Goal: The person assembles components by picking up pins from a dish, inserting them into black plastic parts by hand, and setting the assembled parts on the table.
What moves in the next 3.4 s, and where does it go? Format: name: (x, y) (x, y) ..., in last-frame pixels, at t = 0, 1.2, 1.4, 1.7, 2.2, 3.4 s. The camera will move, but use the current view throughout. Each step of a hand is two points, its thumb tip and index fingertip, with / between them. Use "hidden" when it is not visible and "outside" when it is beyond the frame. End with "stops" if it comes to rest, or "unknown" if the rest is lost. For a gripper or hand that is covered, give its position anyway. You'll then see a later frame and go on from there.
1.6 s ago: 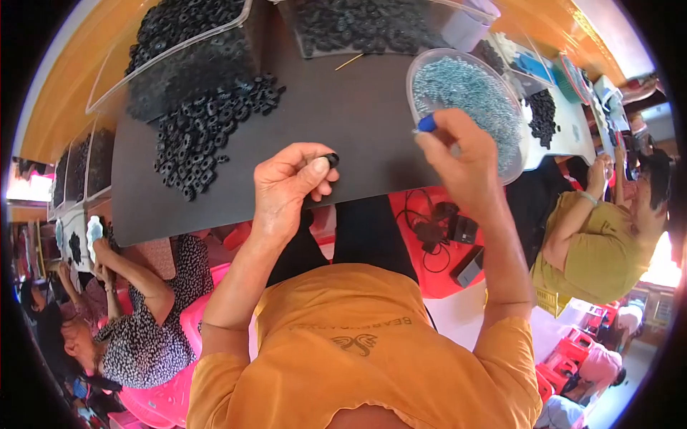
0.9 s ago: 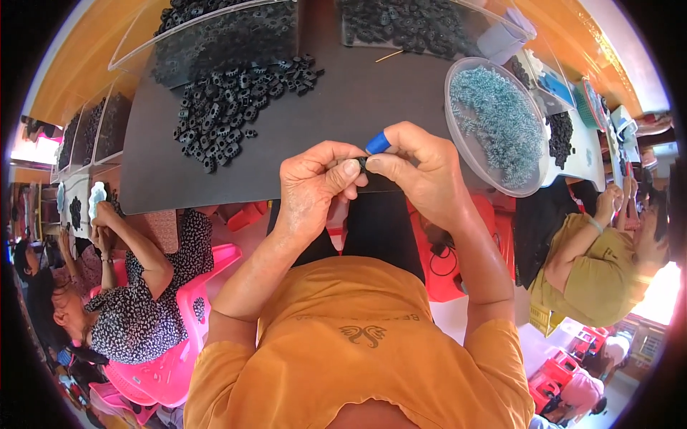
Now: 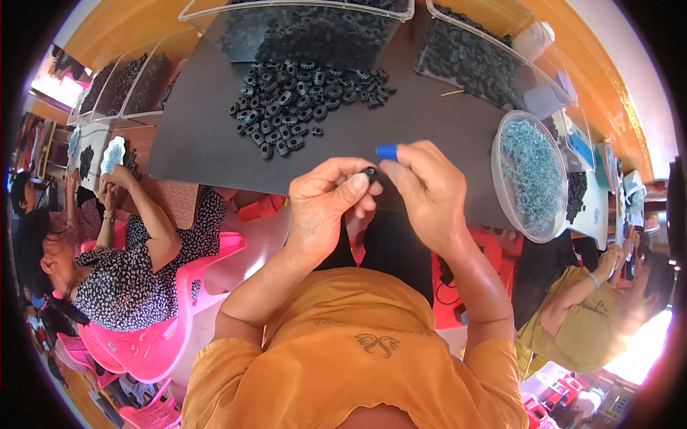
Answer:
black plastic housing: (369, 174) (374, 178) (391, 176) (410, 179) (414, 185) (411, 191)
left hand: (364, 176)/(370, 167) (371, 179)/(374, 173) (389, 177)/(391, 168) (408, 180)/(410, 173) (414, 186)/(415, 177) (409, 188)/(411, 182)
right hand: (392, 173)/(390, 157) (404, 157)/(414, 151) (420, 157)/(427, 157) (432, 174)/(429, 173) (432, 182)/(436, 183) (425, 190)/(434, 187)

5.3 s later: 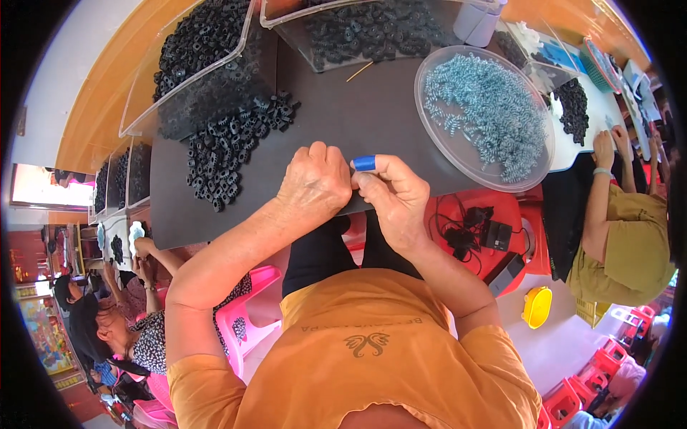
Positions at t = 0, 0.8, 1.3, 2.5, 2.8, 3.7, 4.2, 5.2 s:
black plastic housing: hidden (321, 116) (358, 150) outside hidden hidden hidden hidden
left hand: (335, 179)/(330, 173) (313, 117)/(323, 110) (349, 143)/(358, 143) outside (275, 84)/(280, 67) (331, 161)/(324, 117) (297, 176)/(270, 132) (294, 173)/(289, 155)
right hand: (363, 178)/(360, 168) (360, 183)/(358, 172) (353, 165)/(368, 140) (352, 165)/(361, 149) (358, 160)/(364, 151) unknown

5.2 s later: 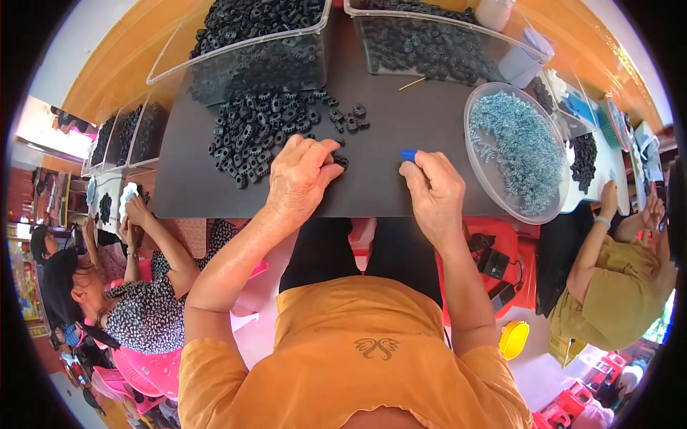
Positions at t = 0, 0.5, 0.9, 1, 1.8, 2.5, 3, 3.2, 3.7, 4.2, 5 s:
black plastic housing: (359, 110) (365, 108) (370, 106) (378, 111) (391, 166) (385, 173) (386, 180) (389, 181) (394, 187) stops
left hand: (331, 165)/(334, 145) (356, 114)/(354, 105) (365, 112)/(370, 98) (373, 122)/(379, 103) (386, 177)/(389, 160) (376, 170)/(384, 170) (376, 171)/(382, 168) (381, 183)/(384, 173) (392, 190)/(390, 181) (391, 196)/(390, 184) (390, 196)/(389, 184)
right hand: (408, 167)/(413, 162) (405, 168)/(412, 164) (404, 169)/(411, 165) (406, 168)/(413, 162) (396, 174)/(403, 163) (391, 187)/(403, 169) (393, 190)/(402, 175) (397, 189)/(405, 175) (503, 170)/(508, 167) (494, 155)/(497, 149) (474, 147)/(480, 146)

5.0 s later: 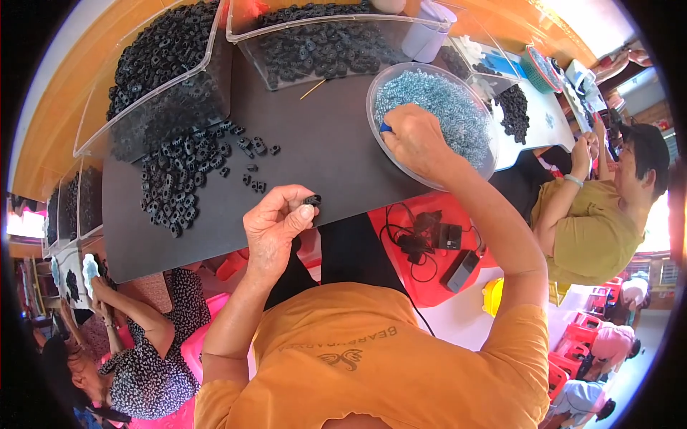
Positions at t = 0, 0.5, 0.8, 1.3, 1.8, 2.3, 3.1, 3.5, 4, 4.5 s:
black plastic housing: (312, 201) (306, 193) (306, 197) (280, 208) (254, 218) (256, 216) (279, 206) (287, 214) stops
small black plastic insert: (260, 187) (260, 187) (260, 187) (260, 187) (260, 187) (267, 193) (281, 204) (291, 212) stops
left hand: (310, 207)/(308, 195) (303, 198)/(305, 187) (304, 202)/(303, 189) (298, 209)/(298, 196) (254, 227)/(252, 213) (254, 221)/(252, 209) (277, 212)/(278, 198) (287, 216)/(286, 204) stops
right hand: (388, 133)/(394, 130) (336, 185)/(334, 176) (328, 190)/(324, 182) (314, 225)/(298, 203) (273, 192)/(277, 177) (277, 184)/(280, 175) (293, 197)/(291, 194) (303, 208)/(301, 205) (307, 202)/(305, 203) (304, 209)/(309, 207)

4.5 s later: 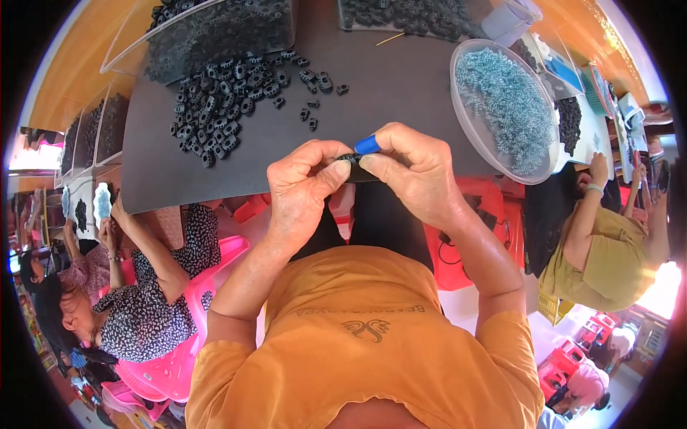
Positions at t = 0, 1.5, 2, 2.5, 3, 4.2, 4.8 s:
black plastic housing: (324, 82) (324, 82) (324, 82) (324, 82) hidden hidden (357, 117)
left hand: (348, 164)/(348, 157) (340, 131)/(335, 125) (345, 146)/(357, 135) (346, 150)/(351, 139) (370, 99)/(364, 93) (331, 82)/(332, 67) (354, 111)/(356, 107)
right hand: (368, 161)/(374, 159) (396, 127)/(387, 123) (404, 128)/(393, 119) (405, 128)/(393, 119) (397, 132)/(386, 124) (398, 136)/(388, 126) (391, 136)/(387, 125)

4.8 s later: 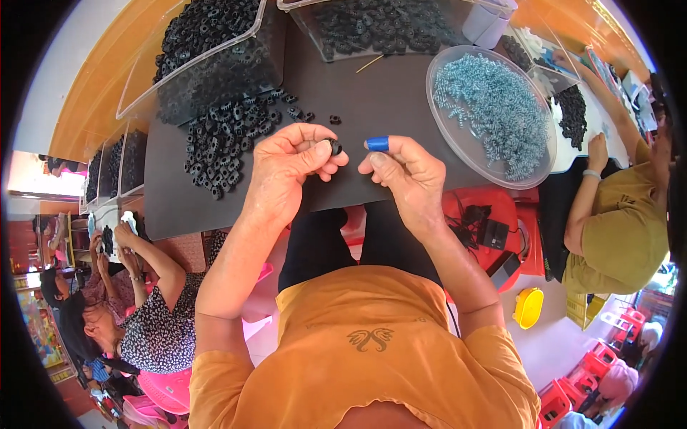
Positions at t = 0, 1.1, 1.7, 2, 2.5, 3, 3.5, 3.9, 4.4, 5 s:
black plastic housing: (334, 147) (371, 169) (368, 170) (365, 164) (361, 172) (346, 176) (329, 176) (336, 173) stops
small black plastic insert: (335, 120) (335, 120) (335, 120) (335, 120) (335, 120) (335, 120) (346, 133) (356, 144) (344, 161) (344, 171)
left hand: (332, 142)/(336, 137) (369, 171)/(369, 163) (367, 172)/(367, 163) (361, 168)/(363, 157) (359, 174)/(359, 162) (343, 180)/(342, 168) (326, 179)/(326, 168) (332, 178)/(333, 166) (337, 174)/(338, 164) (340, 178)/(343, 166)
right hand: (372, 159)/(368, 149) (460, 123)/(470, 124) (468, 126)/(472, 121) (401, 160)/(402, 149) (383, 170)/(377, 162) (365, 164)/(363, 152) (350, 126)/(346, 121) (364, 141)/(362, 136) (356, 159)/(354, 151) (358, 166)/(355, 157)

